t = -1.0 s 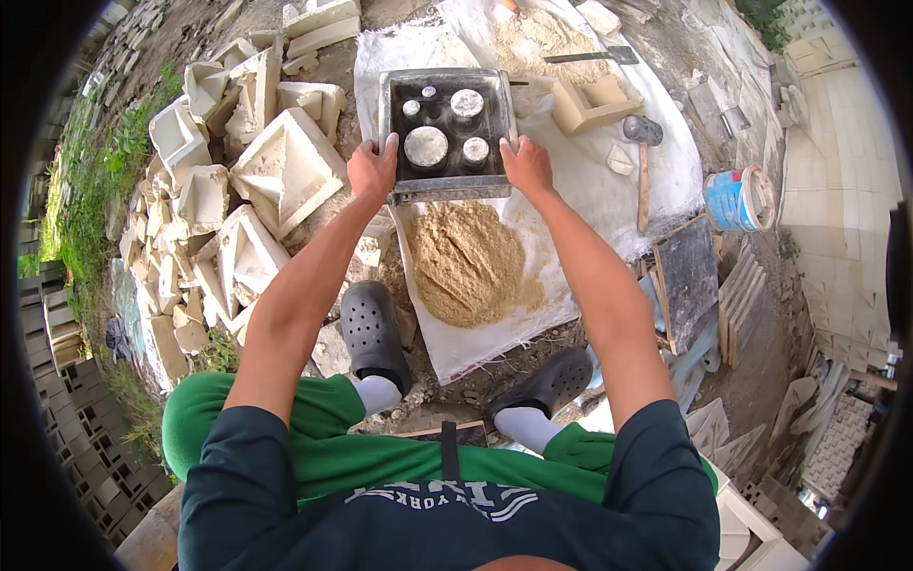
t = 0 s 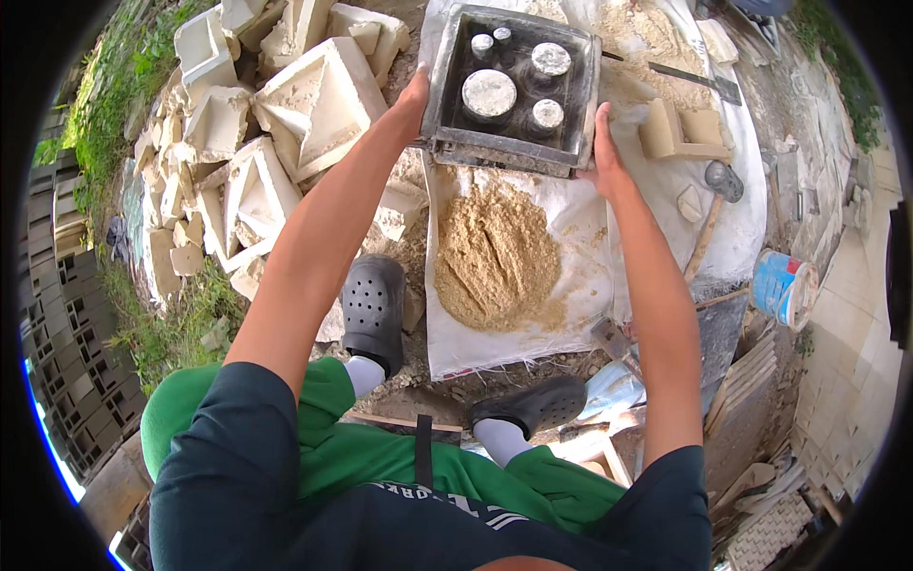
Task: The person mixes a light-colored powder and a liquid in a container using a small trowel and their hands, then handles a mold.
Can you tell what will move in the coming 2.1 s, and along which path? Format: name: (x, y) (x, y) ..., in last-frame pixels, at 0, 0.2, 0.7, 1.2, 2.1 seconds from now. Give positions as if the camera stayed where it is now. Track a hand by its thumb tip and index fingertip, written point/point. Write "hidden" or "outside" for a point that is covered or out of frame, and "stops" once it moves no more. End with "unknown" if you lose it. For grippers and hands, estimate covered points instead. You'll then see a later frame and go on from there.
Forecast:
left hand: (425, 67)/(452, 80) (415, 79)/(414, 103) (343, 241)/(346, 205) (352, 322)/(346, 272) unknown
right hand: (607, 105)/(585, 118) (611, 112)/(582, 133) (606, 310)/(615, 296) (635, 394)/(652, 374) (604, 390)/(616, 386)

